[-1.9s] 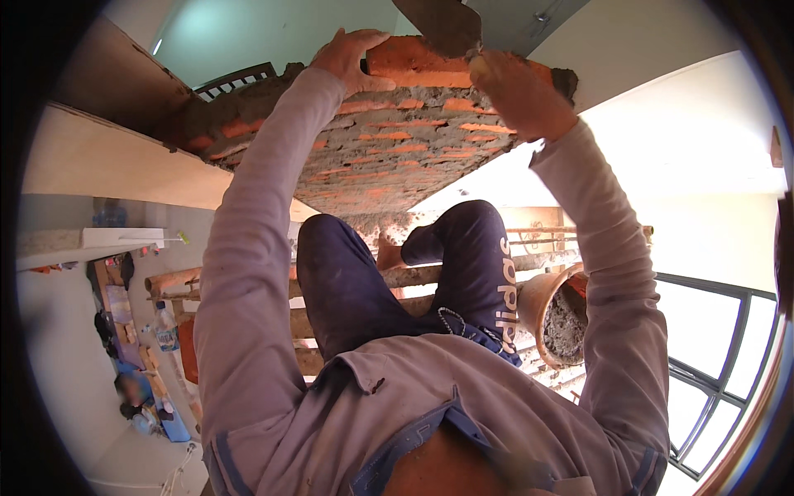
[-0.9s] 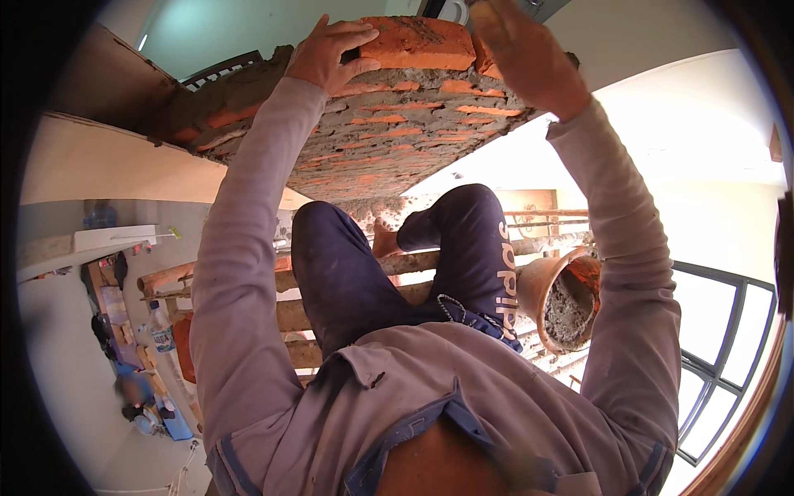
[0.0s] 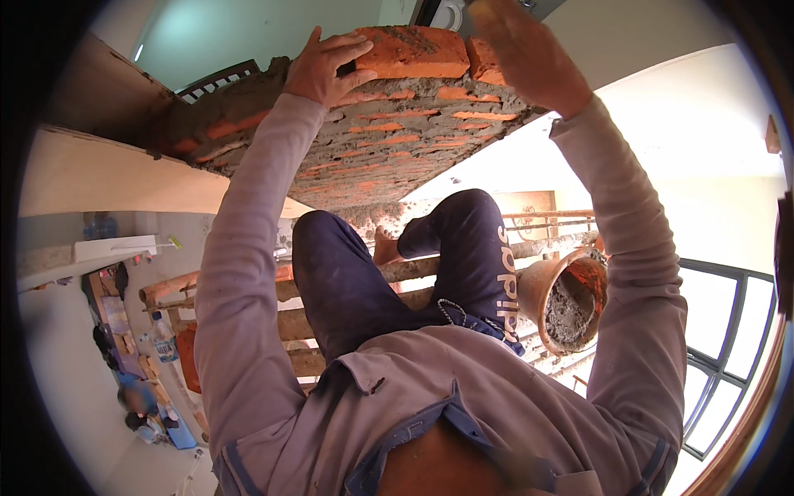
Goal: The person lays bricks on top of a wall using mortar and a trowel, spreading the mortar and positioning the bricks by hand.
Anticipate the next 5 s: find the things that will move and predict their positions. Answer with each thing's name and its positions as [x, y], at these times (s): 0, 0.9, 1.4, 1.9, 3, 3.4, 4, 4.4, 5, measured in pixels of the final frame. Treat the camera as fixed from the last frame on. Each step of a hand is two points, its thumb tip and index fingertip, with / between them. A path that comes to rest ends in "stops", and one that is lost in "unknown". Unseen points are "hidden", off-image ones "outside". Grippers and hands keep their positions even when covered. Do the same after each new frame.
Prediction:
steel trowel with wooden handle: hidden [405, 164] [418, 118] [517, 87] [496, 28] [423, 24] [362, 16] outside [517, 75]
left hand: [365, 80]/[366, 44] [368, 58]/[378, 45] [375, 59]/[371, 56] [376, 74]/[374, 54] [408, 95]/[401, 58] [409, 103]/[406, 61] [407, 111]/[406, 63] [400, 115]/[398, 70] [385, 102]/[388, 58]
right hand: [472, 45]/[461, 24] [466, 188]/[461, 175] [476, 153]/[472, 147] [570, 146]/[570, 137] [531, 32]/[517, 19] [471, 20]/[467, 17] [443, 6]/[421, 10] [525, 52]/[507, 30] [542, 101]/[542, 111]

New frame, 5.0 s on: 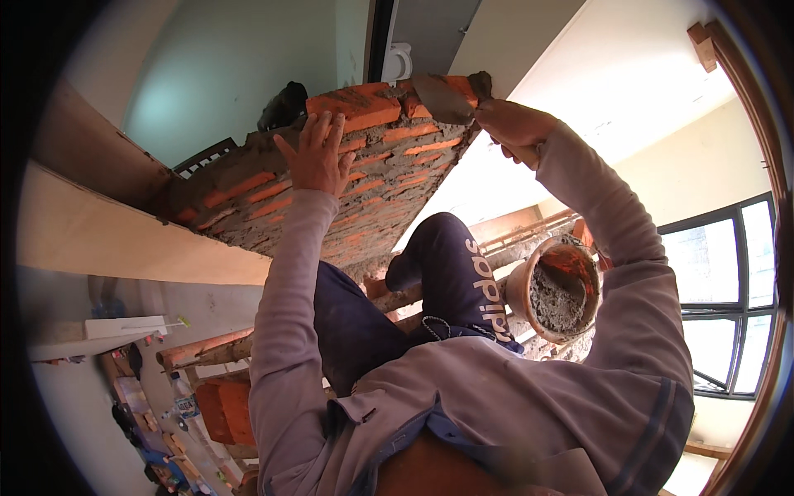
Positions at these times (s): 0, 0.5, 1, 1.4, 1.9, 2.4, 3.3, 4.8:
steel trowel with wooden handle: [447, 102] [547, 153] [638, 268] [601, 286] [568, 290] [567, 291] [463, 76] [432, 104]
left hand: [347, 153]/[341, 115] [349, 158]/[347, 118] [351, 243]/[342, 217] [566, 312]/[584, 280] [499, 314]/[500, 281] [255, 305]/[253, 298] [267, 299]/[264, 298] [278, 295]/[274, 296]
right hand: [472, 117]/[477, 125] [592, 218]/[592, 207] [666, 312]/[669, 302] [621, 295]/[620, 296] [588, 300]/[594, 302] [604, 327]/[602, 316] [497, 113]/[493, 116] [476, 104]/[478, 121]

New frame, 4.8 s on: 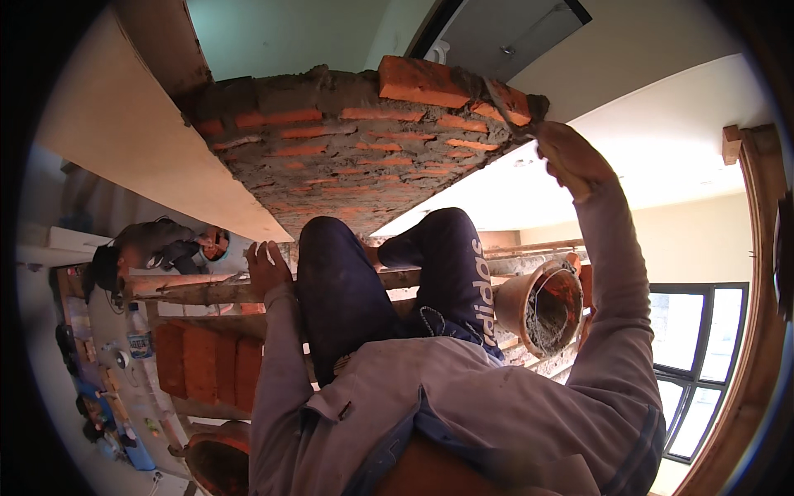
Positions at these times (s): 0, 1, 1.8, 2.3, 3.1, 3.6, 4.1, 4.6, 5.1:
steel trowel with wooden handle: [501, 107] [526, 120] [516, 103] [547, 104] [588, 66] [618, 308] [555, 314] [547, 333] [547, 347]
orange bucket of mortar: [543, 310] [543, 310] [543, 310] [543, 310] [543, 310] [543, 310] [543, 310] [544, 312] [556, 323]
left hand: [270, 244]/[263, 245] [280, 243]/[268, 243] [274, 248]/[263, 249] [283, 245]/[271, 243] [313, 230]/[290, 226] [393, 217]/[387, 202] [508, 306]/[495, 281] [521, 308]/[509, 284] [533, 328]/[534, 308]
right hand: [540, 122]/[535, 137] [549, 166]/[550, 151] [565, 119]/[556, 106] [590, 112]/[583, 96] [636, 119]/[633, 104] [652, 333]/[652, 328] [585, 339]/[579, 330] [566, 349]/[571, 352] [559, 376]/[556, 372]

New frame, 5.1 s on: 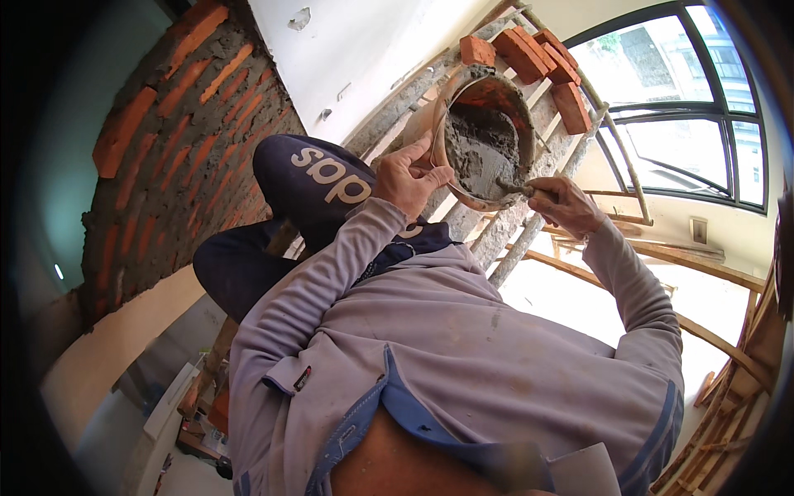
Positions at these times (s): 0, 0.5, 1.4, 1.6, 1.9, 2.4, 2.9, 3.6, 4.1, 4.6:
steel trowel with wooden handle: [491, 174] [475, 129] [486, 164] [470, 171] [475, 166] [467, 111] [85, 209] [71, 254] [99, 276] [68, 241]
orange bucket of mortar: [479, 139] [447, 122] [465, 133] [466, 134] [468, 135] [453, 136] stops
left hand: [443, 169]/[432, 142] [404, 158]/[397, 141] [425, 175]/[415, 144] [436, 177]/[427, 148] [436, 175]/[427, 145] [331, 168]/[320, 142] [226, 288]/[216, 290] [226, 287]/[218, 287] [216, 288]/[217, 290] [219, 285]/[219, 288]
right hand: [530, 205]/[527, 197] [534, 161]/[528, 150] [516, 191]/[526, 189] [491, 196]/[501, 198] [505, 204]/[504, 198] [539, 168]/[532, 154] [125, 168]/[129, 157] [101, 216]/[81, 231] [133, 269]/[124, 255] [122, 250]/[104, 235]

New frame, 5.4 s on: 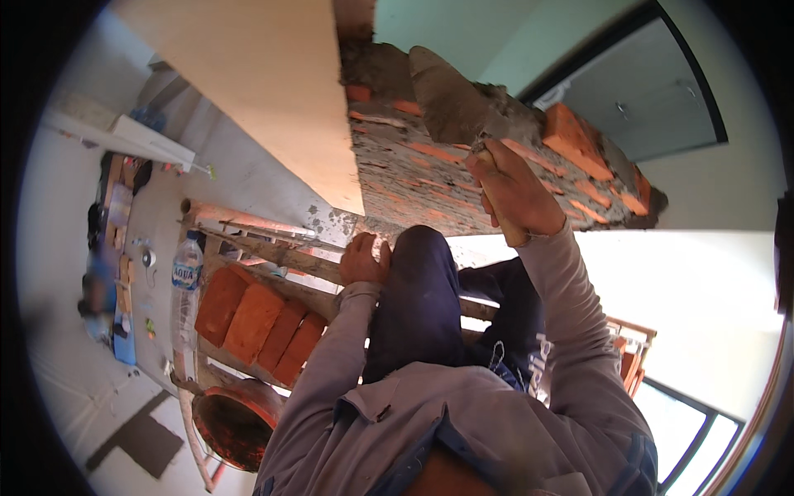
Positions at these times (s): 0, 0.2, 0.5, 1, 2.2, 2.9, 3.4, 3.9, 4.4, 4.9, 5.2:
steel trowel with wooden handle: [448, 102] [535, 155] [708, 357] [601, 400] [616, 398] [463, 64] [471, 87] [457, 82] [660, 357] [579, 416] [562, 410]
orange bucket of mortar: [572, 377] [572, 377] [572, 377] [569, 369] [553, 408] [553, 408] [553, 408] [553, 408] [553, 408] [565, 396] [566, 396]
left hand: [386, 245]/[374, 237] [385, 241]/[373, 232] [344, 223]/[337, 218] [566, 356]/[562, 326] [543, 306]/[546, 285] [392, 259]/[388, 243] [393, 265]/[390, 250] [396, 264]/[392, 250] [413, 226]/[405, 213] [558, 381]/[558, 357] [555, 390]/[558, 370]
right hand: [476, 165]/[479, 157] [563, 246]/[560, 231] [656, 406]/[668, 398] [612, 436]/[609, 429] [593, 440]/[597, 429] [480, 118]/[482, 91] [499, 153]/[503, 146] [485, 151]/[491, 143] [660, 411]/[671, 397] [584, 439]/[585, 440] [569, 431]/[567, 436]

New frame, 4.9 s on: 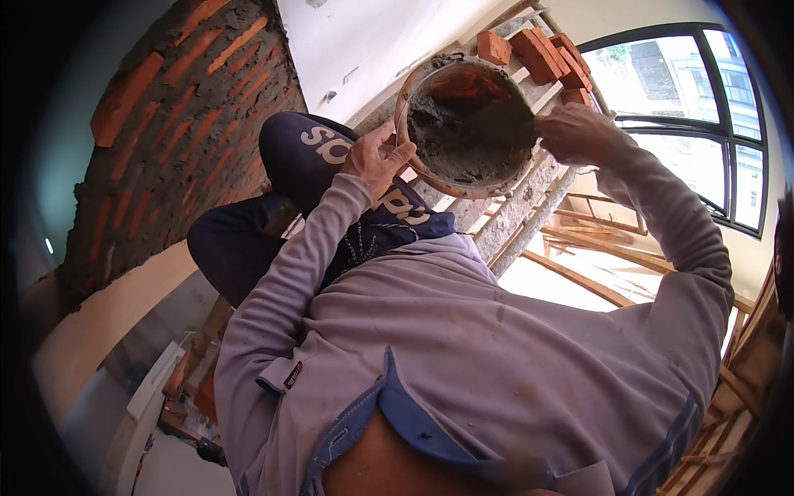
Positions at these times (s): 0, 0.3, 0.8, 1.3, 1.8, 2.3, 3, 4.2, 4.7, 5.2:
steel trowel with wooden handle: [506, 124] [477, 146] [466, 146] [183, 102] [59, 295] [70, 295] [75, 285] [131, 206] [123, 229] [151, 140]
orange bucket of mortar: [466, 126] [464, 128] [464, 128] [453, 141] stops
left hand: [411, 146]/[392, 123] [420, 156]/[404, 133] [410, 150]/[400, 135] [196, 271]/[187, 271] [218, 277]/[210, 278] [216, 279]/[210, 278] [212, 275]/[206, 275] stops
right hand: [549, 136]/[554, 134] [517, 151]/[526, 157] [539, 176]/[543, 176] [301, 87]/[279, 78] [85, 278]/[68, 276] [93, 261]/[75, 265] [84, 251]/[76, 244] [175, 195]/[157, 189] [167, 227]/[154, 213] [198, 123]/[180, 116]

